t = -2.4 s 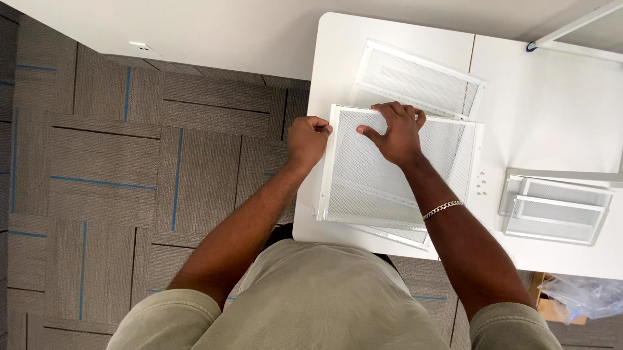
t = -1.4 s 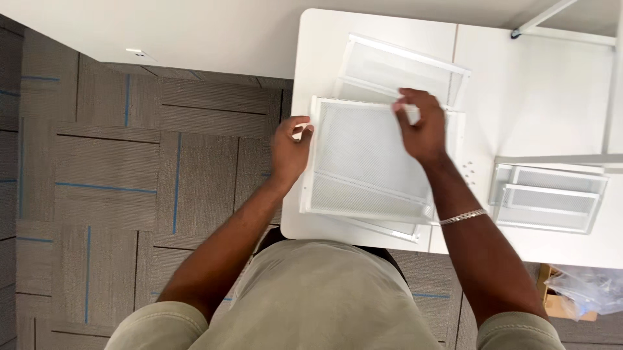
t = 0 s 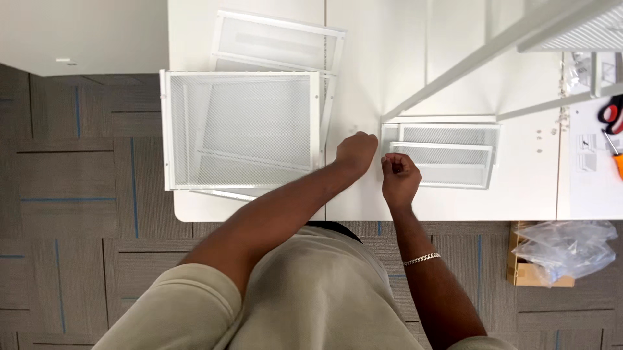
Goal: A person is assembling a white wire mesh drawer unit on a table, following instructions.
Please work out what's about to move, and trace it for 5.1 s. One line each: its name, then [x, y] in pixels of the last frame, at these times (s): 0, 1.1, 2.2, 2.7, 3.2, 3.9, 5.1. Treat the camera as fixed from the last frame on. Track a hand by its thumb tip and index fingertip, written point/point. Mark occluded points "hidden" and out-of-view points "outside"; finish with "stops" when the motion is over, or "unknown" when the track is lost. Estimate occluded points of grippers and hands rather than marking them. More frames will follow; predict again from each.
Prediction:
small fastener screw: hidden [188, 169] [166, 162] [169, 166] [166, 165] [172, 164] [172, 160]
small fastener cap: [386, 157] [342, 147] [203, 156] [202, 157] [178, 164] [169, 162] [172, 159]
left hand: [361, 153]/[363, 151] [185, 173]/[188, 166] [166, 165]/[167, 162] [169, 169]/[171, 168] [165, 169]/[163, 163] [173, 166]/[172, 161] [171, 165]/[175, 159]
right hand: [387, 160]/[386, 157] [344, 143]/[345, 141] [207, 158]/[201, 153] [206, 159]/[200, 154] [181, 167]/[179, 162] [173, 164]/[170, 162] [176, 164]/[172, 160]

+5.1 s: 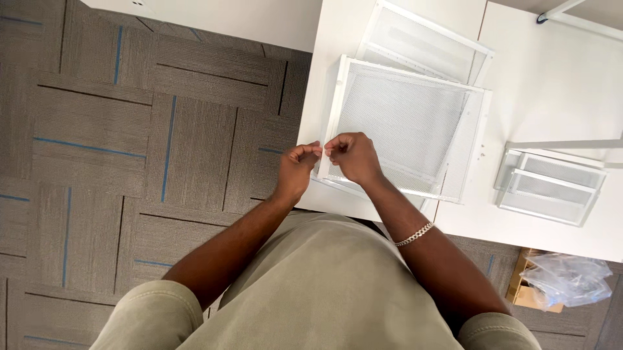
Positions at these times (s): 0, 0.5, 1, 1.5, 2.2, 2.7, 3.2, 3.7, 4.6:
white wire mesh drawer basket: [404, 128] [401, 130] [412, 131] [432, 126] [395, 125] [417, 131] [428, 134] stops
left hand: [320, 154]/[323, 148] [320, 136]/[318, 123] [333, 119]/[326, 113] [319, 99]/[329, 86] [301, 117]/[305, 104] [288, 114]/[300, 96] [288, 114]/[293, 108] [286, 111]/[291, 104] [359, 147]/[362, 129]
right hand: [331, 155]/[327, 150] [470, 142]/[487, 134] [483, 140]/[490, 131] [455, 188]/[458, 180] [440, 185]/[444, 174] [485, 158]/[485, 151] [485, 158]/[487, 156] [474, 158]/[475, 157] [498, 134]/[517, 130]

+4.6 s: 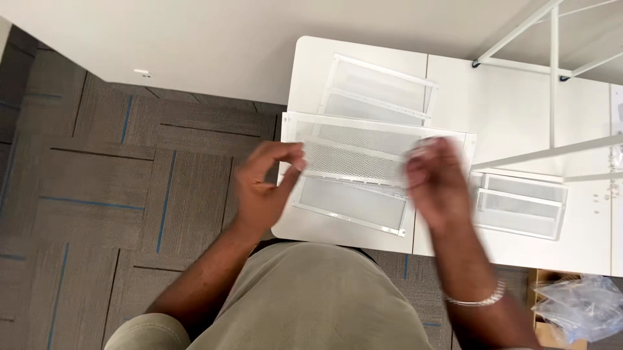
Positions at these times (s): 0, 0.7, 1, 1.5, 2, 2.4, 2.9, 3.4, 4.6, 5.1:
small fastener screw: hidden [275, 154] [269, 121] [279, 116] [289, 112] hidden hidden hidden hidden hidden
small fastener cap: hidden [309, 148] [420, 94] [468, 120] [466, 118] [462, 117] [368, 113] [288, 112] [289, 112] hidden
left hand: [304, 160]/[303, 145] [268, 152]/[274, 148] [265, 126]/[268, 120] [274, 120]/[278, 117] [286, 119]/[291, 112] [290, 115]/[292, 100] [290, 118]/[293, 105] [287, 120]/[292, 103] [290, 119]/[295, 99] [290, 120]/[291, 97]
right hand: [427, 148]/[438, 143] [309, 148]/[315, 141] [421, 94]/[425, 92] [478, 125]/[471, 126] [469, 123]/[467, 121] [464, 123]/[462, 120] [372, 115]/[367, 110] [298, 113]/[290, 113] [295, 116]/[300, 123] [304, 112]/[305, 122]

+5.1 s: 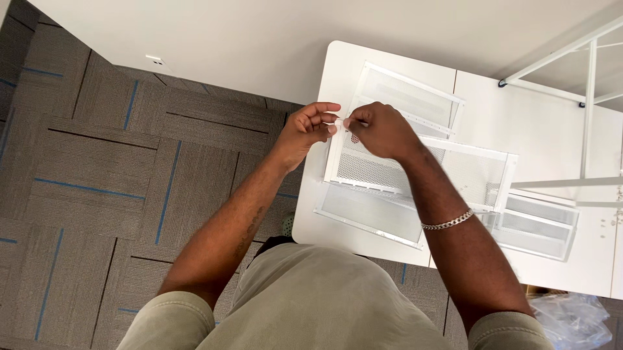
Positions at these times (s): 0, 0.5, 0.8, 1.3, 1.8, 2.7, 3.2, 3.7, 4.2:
white wire mesh drawer basket: [421, 167] [419, 183] [428, 171] [418, 150] [423, 166] [382, 185] [398, 184] [407, 186] [409, 188]
left hand: [337, 130]/[337, 107] [319, 156]/[316, 154] [310, 145]/[317, 145] [301, 93]/[306, 45] [413, 112]/[426, 81] [464, 160]/[477, 156] [468, 162]/[479, 158] [484, 172]/[492, 166] [496, 165]/[491, 171]
right hand: [351, 124]/[350, 133] [368, 164]/[352, 152] [407, 157]/[390, 146] [490, 105]/[478, 117] [483, 104]/[470, 109] [470, 223]/[448, 169] [472, 197]/[474, 193] [455, 193]/[456, 188] [470, 184]/[467, 181]

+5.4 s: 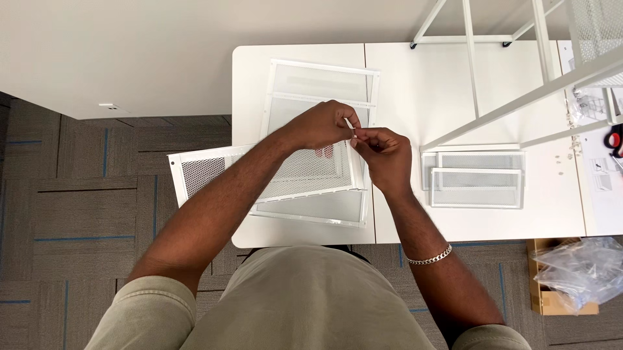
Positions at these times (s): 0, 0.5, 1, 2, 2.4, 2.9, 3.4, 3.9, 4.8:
white wire mesh drawer basket: [273, 172] [272, 174] [272, 174] [274, 173] [273, 174] [274, 173] [273, 174] [274, 173] [267, 183]
left hand: [350, 137]/[357, 138] [345, 138]/[354, 139] [349, 135]/[355, 140] [354, 129]/[359, 139] [354, 128]/[360, 138] [353, 136]/[359, 138] [352, 135]/[360, 139] [352, 131]/[362, 135] [340, 123]/[345, 120]
right hand: [352, 142]/[355, 131] [406, 156]/[405, 149] [397, 163]/[399, 161] [365, 138]/[366, 127] [359, 140]/[358, 133] [355, 141]/[363, 133] [357, 140]/[368, 135] [357, 138]/[370, 135] [306, 168]/[312, 153]

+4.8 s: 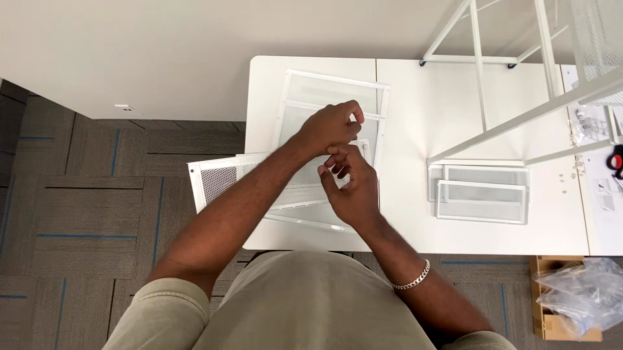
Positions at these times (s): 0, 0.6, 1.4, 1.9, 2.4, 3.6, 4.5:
white wire mesh drawer basket: [284, 181] [281, 179] [303, 162] [289, 138] [332, 155] [338, 156] [327, 154]
left hand: [355, 129]/[359, 126] [286, 103]/[291, 97] [230, 175]/[237, 177] [188, 112]/[197, 95] [253, 145]/[253, 127] [254, 144]/[246, 131] [414, 236]/[414, 227]
right hand: [322, 168]/[329, 154] [275, 216]/[270, 181] [270, 203]/[234, 140] [341, 174]/[381, 70] [375, 188]/[413, 110] [381, 201]/[409, 145] [494, 239]/[480, 242]

